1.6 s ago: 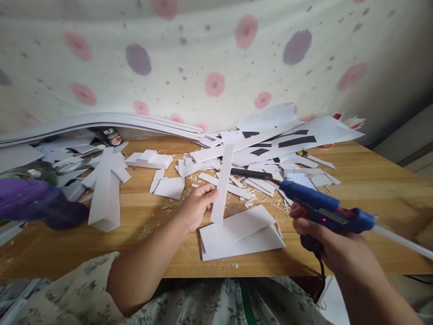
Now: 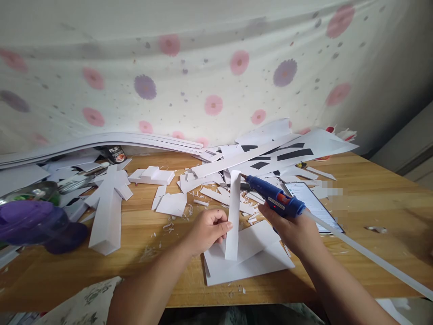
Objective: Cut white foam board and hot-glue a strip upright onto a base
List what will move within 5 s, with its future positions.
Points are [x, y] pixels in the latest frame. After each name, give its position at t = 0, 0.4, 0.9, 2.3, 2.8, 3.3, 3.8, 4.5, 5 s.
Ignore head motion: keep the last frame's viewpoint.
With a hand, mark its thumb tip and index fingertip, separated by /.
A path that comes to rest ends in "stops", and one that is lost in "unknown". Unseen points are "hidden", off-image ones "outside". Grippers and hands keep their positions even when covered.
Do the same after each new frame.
narrow white foam board strip: [233, 213] [233, 212] [232, 212] [226, 205] [222, 202] [223, 201] [220, 201] stops
blue hot glue gun: [274, 195] [273, 202] [272, 206] [270, 228] [266, 235] [268, 241] [269, 243] [266, 244] [267, 247]
left hand: [234, 224]/[224, 231] [232, 222]/[223, 229] [232, 221]/[223, 229] [229, 215]/[218, 223] [227, 212]/[218, 221] [227, 212]/[217, 221] [225, 210]/[216, 219] stops
right hand: [261, 204]/[266, 207] [261, 211]/[268, 216] [261, 215]/[271, 223] [258, 236]/[265, 240] [259, 243]/[272, 253] [258, 248]/[275, 260] [259, 249]/[270, 259] [259, 251]/[275, 263] [258, 253]/[276, 265]

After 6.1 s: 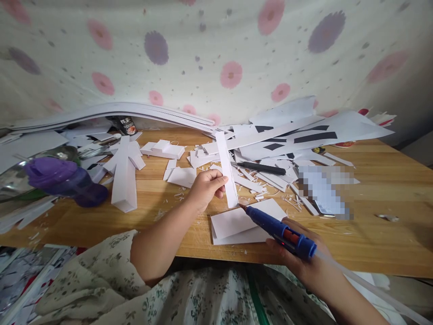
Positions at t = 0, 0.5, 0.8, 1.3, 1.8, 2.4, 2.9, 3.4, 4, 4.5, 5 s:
narrow white foam board strip: [227, 169] [236, 181] [242, 191] [243, 190] [243, 190] [241, 188] [240, 187] [240, 189] stops
blue hot glue gun: [279, 231] [304, 206] [308, 174] [305, 174] [310, 177] [299, 191] [291, 205] [287, 208] [284, 207] [287, 206] [294, 197]
left hand: [230, 178]/[222, 185] [236, 189]/[225, 195] [238, 200]/[227, 203] [238, 200]/[227, 204] [237, 200]/[227, 203] [238, 198]/[227, 201] [237, 196]/[226, 201] [237, 197]/[226, 201] [235, 198]/[224, 201] stops
right hand: [268, 239]/[282, 248] [282, 210]/[291, 216] [286, 182]/[294, 190] [285, 182]/[293, 189] [289, 185]/[298, 193] [284, 196]/[295, 205] [280, 210]/[293, 221] [277, 213]/[289, 223] [271, 211]/[286, 223] [273, 209]/[290, 220] [280, 201]/[293, 211]

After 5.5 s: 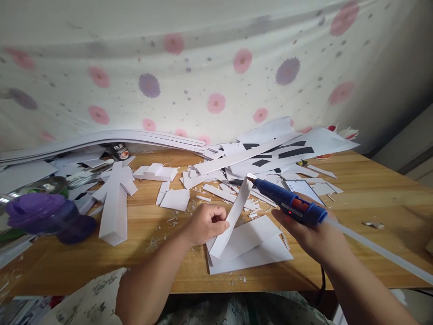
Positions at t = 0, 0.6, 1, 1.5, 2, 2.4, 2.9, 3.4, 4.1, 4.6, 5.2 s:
narrow white foam board strip: [234, 214] [233, 213] [229, 214] [227, 206] [223, 204] [226, 206] [225, 205] [229, 209] [227, 209] stops
blue hot glue gun: [288, 201] [284, 213] [274, 231] [274, 227] [265, 223] [261, 223] [261, 223] [266, 227] [268, 228] [269, 227] [271, 231]
left hand: [228, 223]/[217, 227] [227, 222]/[217, 225] [228, 215]/[218, 219] [230, 211]/[218, 203] [229, 209]/[226, 203] [228, 209]/[224, 207] [222, 206]/[226, 204] [223, 203]/[220, 204] [222, 206]/[219, 199] stops
right hand: [274, 208]/[284, 215] [270, 219]/[286, 229] [265, 235]/[274, 244] [262, 231]/[274, 242] [254, 227]/[266, 237] [250, 226]/[263, 237] [250, 226]/[264, 237] [253, 230]/[267, 242] [250, 234]/[258, 241] [254, 233]/[261, 241] [255, 237]/[267, 246]

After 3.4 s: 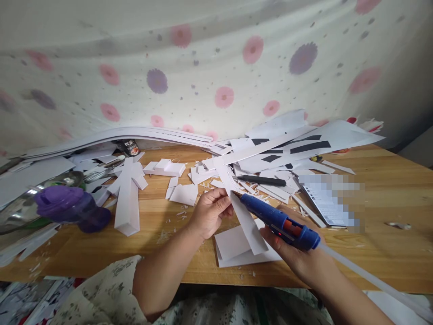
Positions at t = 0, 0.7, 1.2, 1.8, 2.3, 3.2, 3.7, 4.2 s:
narrow white foam board strip: [239, 204] [237, 204] [235, 203] [234, 203] [234, 203] [233, 203] [232, 201] [228, 197]
blue hot glue gun: [278, 223] [281, 224] [282, 224] [284, 227] [286, 229] [287, 232] [285, 239] [281, 247]
left hand: [233, 198]/[230, 199] [233, 201]/[228, 194] [233, 203]/[229, 197] [232, 202]/[229, 197] [233, 203]/[229, 197] [232, 204]/[229, 197] [229, 201]/[226, 196] [226, 198]/[223, 192]
right hand: [264, 226]/[279, 238] [261, 229]/[270, 237] [265, 229]/[273, 237] [266, 232]/[279, 242] [268, 235]/[281, 245] [267, 237]/[280, 248] [267, 243]/[279, 253] [267, 254]/[279, 263]

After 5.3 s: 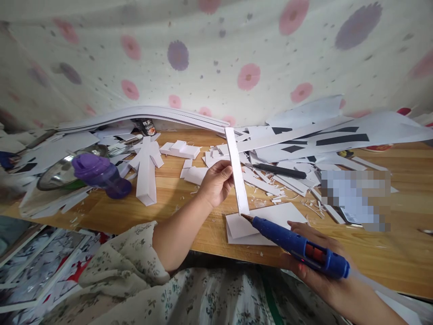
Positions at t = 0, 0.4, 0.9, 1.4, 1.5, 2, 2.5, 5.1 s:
blue hot glue gun: [298, 246] [300, 249] [298, 247] [297, 248] [301, 247] [302, 248] [363, 288] outside
right hand: [286, 255]/[284, 256] [284, 254]/[290, 261] [286, 252]/[288, 259] [283, 252]/[291, 261] [287, 253]/[293, 261] [291, 253]/[296, 260] [324, 279]/[317, 266] outside

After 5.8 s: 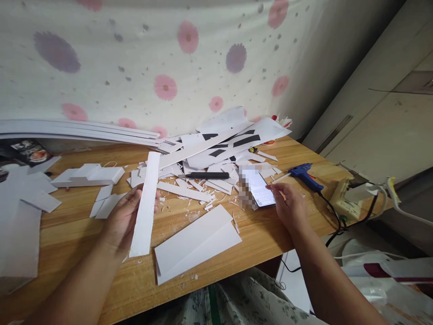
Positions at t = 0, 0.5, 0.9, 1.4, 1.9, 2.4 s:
narrow white foam board strip: [147, 202] [156, 207] [163, 211] [168, 217] [153, 203] [158, 204]
wide white foam board panel: [194, 236] [194, 236] [194, 236] [196, 237] [198, 225] [202, 188]
right hand: [273, 189]/[268, 188] [272, 189]/[268, 188] [259, 203]/[255, 201] [214, 236]/[202, 216] [213, 223]/[206, 221] [216, 201]/[218, 204]

